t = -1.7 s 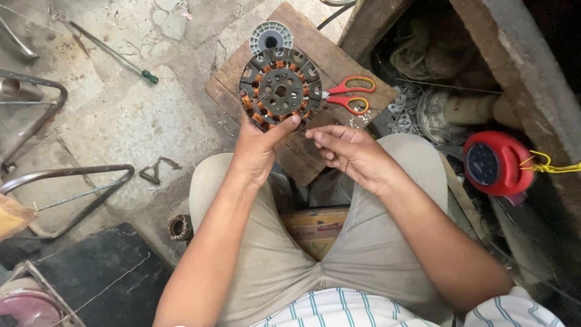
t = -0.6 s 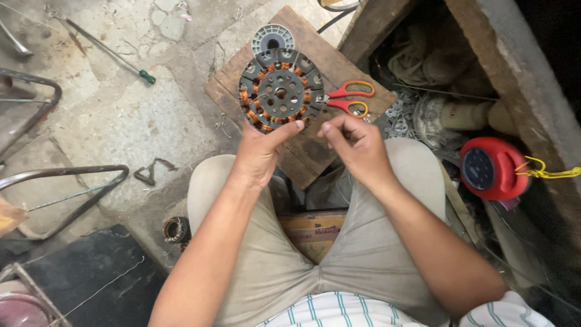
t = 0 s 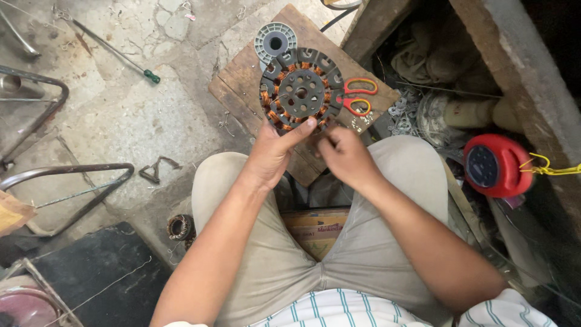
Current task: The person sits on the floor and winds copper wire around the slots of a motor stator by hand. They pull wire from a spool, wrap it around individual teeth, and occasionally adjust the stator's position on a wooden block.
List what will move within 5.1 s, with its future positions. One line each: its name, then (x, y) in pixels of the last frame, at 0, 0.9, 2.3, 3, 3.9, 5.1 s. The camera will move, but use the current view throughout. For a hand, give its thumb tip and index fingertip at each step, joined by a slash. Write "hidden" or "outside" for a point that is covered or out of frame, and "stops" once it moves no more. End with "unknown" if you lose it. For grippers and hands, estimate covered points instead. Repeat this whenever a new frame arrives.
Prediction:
left hand: (311, 125)/(303, 100) (308, 125)/(294, 94) (313, 129)/(308, 106) (311, 122)/(303, 96) (313, 128)/(307, 103) (321, 133)/(315, 113)
right hand: (317, 140)/(315, 148) (341, 122)/(323, 134) (324, 132)/(319, 147) (310, 150)/(315, 149) (337, 122)/(324, 133) (325, 136)/(319, 145)

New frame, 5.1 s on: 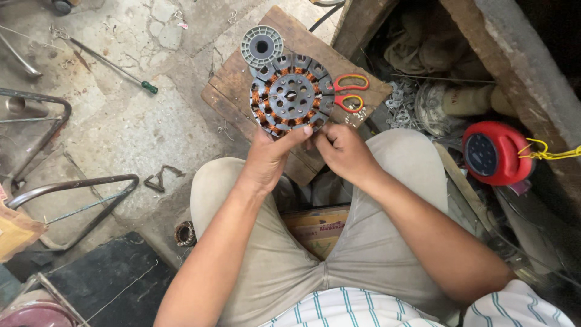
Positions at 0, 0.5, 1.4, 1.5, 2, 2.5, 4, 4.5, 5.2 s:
round motor stator with copper windings: (291, 95) (288, 93) (267, 82) (270, 82) (262, 78) (277, 85) (295, 94) (291, 89) (290, 88)
left hand: (306, 133)/(300, 113) (299, 123)/(292, 98) (285, 110)/(272, 84) (286, 110)/(275, 85) (280, 105)/(268, 80) (293, 114)/(284, 90) (313, 128)/(307, 108) (307, 120)/(301, 105) (304, 119)/(298, 97)
right hand: (313, 135)/(308, 144) (308, 144)/(315, 146) (377, 118)/(376, 118) (395, 98)/(389, 101) (347, 135)/(361, 97) (314, 137)/(307, 136) (321, 134)/(317, 135) (314, 143)/(317, 143) (331, 123)/(318, 134)

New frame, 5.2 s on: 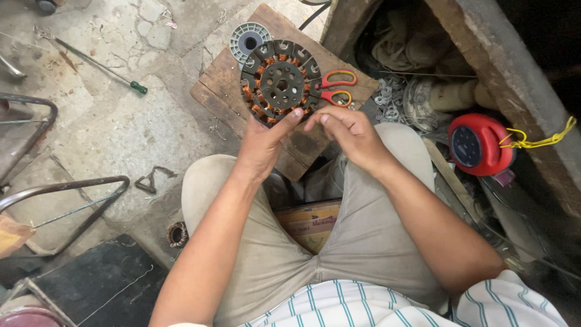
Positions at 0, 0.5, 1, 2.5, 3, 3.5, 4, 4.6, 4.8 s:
left hand: (295, 114)/(289, 93) (293, 112)/(285, 92) (292, 113)/(286, 98) (301, 120)/(298, 103) (299, 114)/(292, 98) (299, 115)/(293, 96) (308, 127)/(295, 96) (302, 123)/(297, 103) (301, 119)/(296, 101)
right hand: (322, 117)/(309, 129) (312, 138)/(306, 146) (310, 141)/(303, 145) (313, 124)/(314, 135) (305, 142)/(309, 142) (322, 115)/(310, 126) (329, 111)/(328, 124) (315, 125)/(315, 134) (316, 124)/(316, 131)

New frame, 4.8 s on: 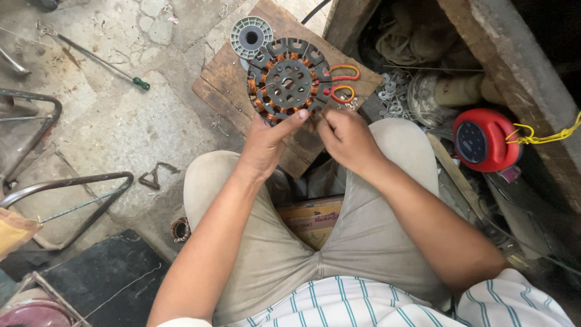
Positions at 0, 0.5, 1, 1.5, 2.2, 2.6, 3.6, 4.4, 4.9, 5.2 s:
round motor stator with copper windings: (288, 82) (276, 87) (277, 91) (278, 82) (278, 82) (281, 84) (277, 83) (272, 82) (274, 82) (282, 84)
left hand: (302, 115)/(297, 96) (291, 114)/(285, 90) (293, 116)/(287, 109) (293, 110)/(290, 98) (292, 109)/(288, 92) (301, 120)/(291, 92) (290, 121)/(287, 96) (289, 117)/(280, 90) (289, 117)/(283, 91) (296, 122)/(293, 98)
right hand: (317, 120)/(317, 127) (299, 135)/(303, 139) (298, 141)/(299, 145) (302, 133)/(305, 135) (298, 131)/(302, 133) (320, 102)/(319, 119) (309, 117)/(317, 79) (317, 107)/(324, 103) (315, 110)/(314, 113) (311, 124)/(305, 120)

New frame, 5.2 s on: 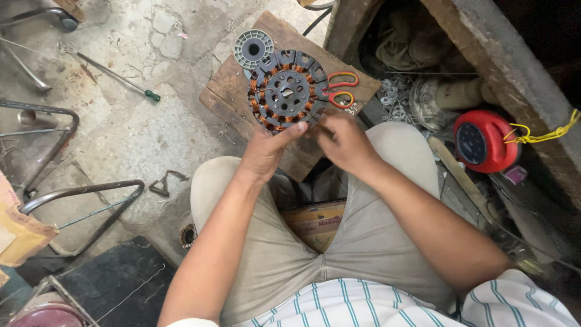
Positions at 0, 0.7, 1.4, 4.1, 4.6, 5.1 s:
left hand: (301, 127)/(298, 105) (301, 121)/(299, 107) (301, 125)/(299, 105) outside outside outside

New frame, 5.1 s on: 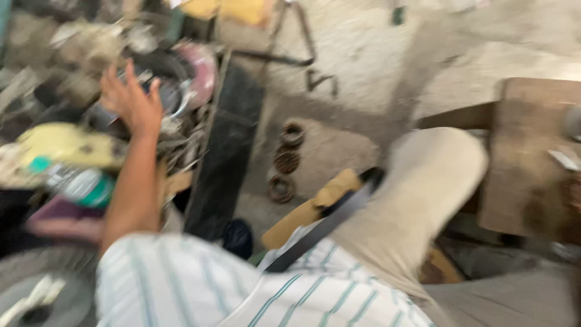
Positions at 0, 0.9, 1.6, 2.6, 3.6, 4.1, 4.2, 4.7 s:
left hand: (159, 84)/(131, 64) outside outside outside outside outside outside outside
right hand: outside outside outside outside (573, 215)/outside outside outside outside

